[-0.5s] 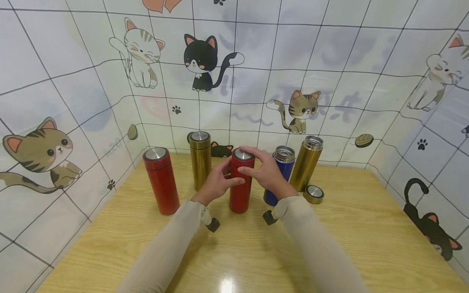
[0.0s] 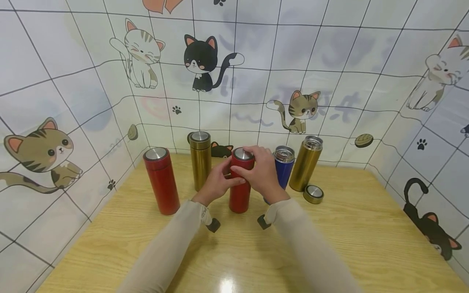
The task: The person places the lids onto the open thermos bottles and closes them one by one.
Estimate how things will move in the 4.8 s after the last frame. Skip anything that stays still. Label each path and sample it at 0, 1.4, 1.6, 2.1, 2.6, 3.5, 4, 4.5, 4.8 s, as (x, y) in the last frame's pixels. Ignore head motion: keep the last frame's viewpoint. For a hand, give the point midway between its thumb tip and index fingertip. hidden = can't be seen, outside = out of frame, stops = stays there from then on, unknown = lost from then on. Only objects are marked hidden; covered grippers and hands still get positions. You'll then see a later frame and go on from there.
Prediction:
red thermos bottle: (240, 190) (240, 190) (240, 190) (240, 190) (240, 190) (240, 189) (241, 186) (240, 183) (240, 180)
right hand: (241, 157) (242, 158) (241, 157) (240, 156) (241, 156) (242, 155) (249, 154) (252, 166) (252, 174)

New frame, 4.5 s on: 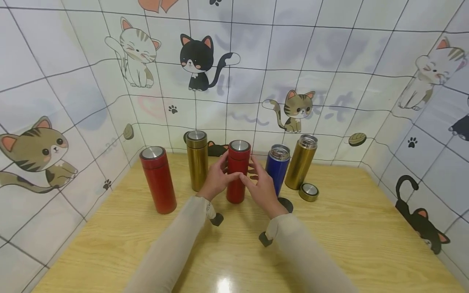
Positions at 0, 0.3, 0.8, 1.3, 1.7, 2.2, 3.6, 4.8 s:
red thermos bottle: (237, 181) (237, 179) (236, 176) (235, 173) (235, 172) (235, 171) (232, 168) (233, 165)
red thermos lid with steel top: (239, 151) (238, 148) (238, 146) (238, 143) (237, 142) (236, 141) (234, 138) (233, 136)
left hand: (241, 160) (241, 159) (240, 157) (240, 155) (239, 154) (238, 152) stops
right hand: (248, 165) (249, 172) (251, 183) (258, 192) (262, 196) (267, 201) (281, 209) (282, 209)

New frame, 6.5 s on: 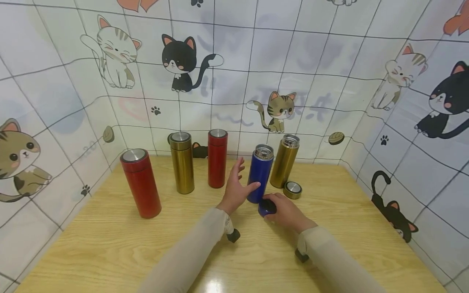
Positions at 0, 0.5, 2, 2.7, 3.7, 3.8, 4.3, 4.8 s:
blue thermos lid with black top: (267, 208) (269, 207) (274, 196) (274, 191) (272, 184) (271, 184) (271, 179) (271, 175)
left hand: (254, 169) (257, 169) (261, 175) (260, 176) stops
right hand: (267, 208) (268, 208) (272, 195) (272, 189) (272, 182) (272, 181) (270, 179) (272, 174)

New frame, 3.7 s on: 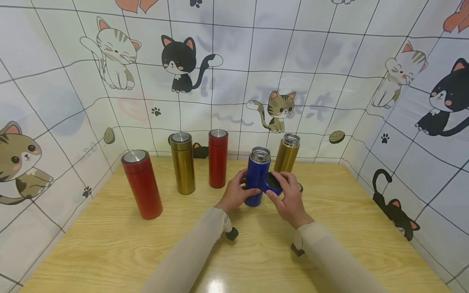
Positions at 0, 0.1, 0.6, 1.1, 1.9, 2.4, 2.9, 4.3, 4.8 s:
blue thermos bottle: (256, 177) (256, 177) (255, 177) (253, 177) (252, 178) (250, 180) (249, 181) (246, 187) (245, 188)
blue thermos lid with black top: (273, 184) (272, 183) (272, 179) (272, 175) (270, 167) (265, 163) (262, 159) (253, 155) (249, 156)
right hand: (273, 181) (273, 181) (271, 178) (273, 174) (270, 166) (267, 162) (264, 159) (252, 154) (248, 154)

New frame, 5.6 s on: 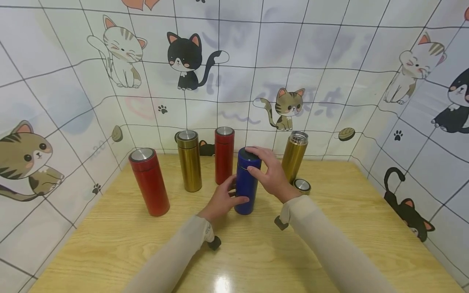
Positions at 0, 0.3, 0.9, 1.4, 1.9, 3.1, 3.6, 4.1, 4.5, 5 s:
left hand: (249, 185) (248, 185) (248, 186) (245, 187) (248, 175) stops

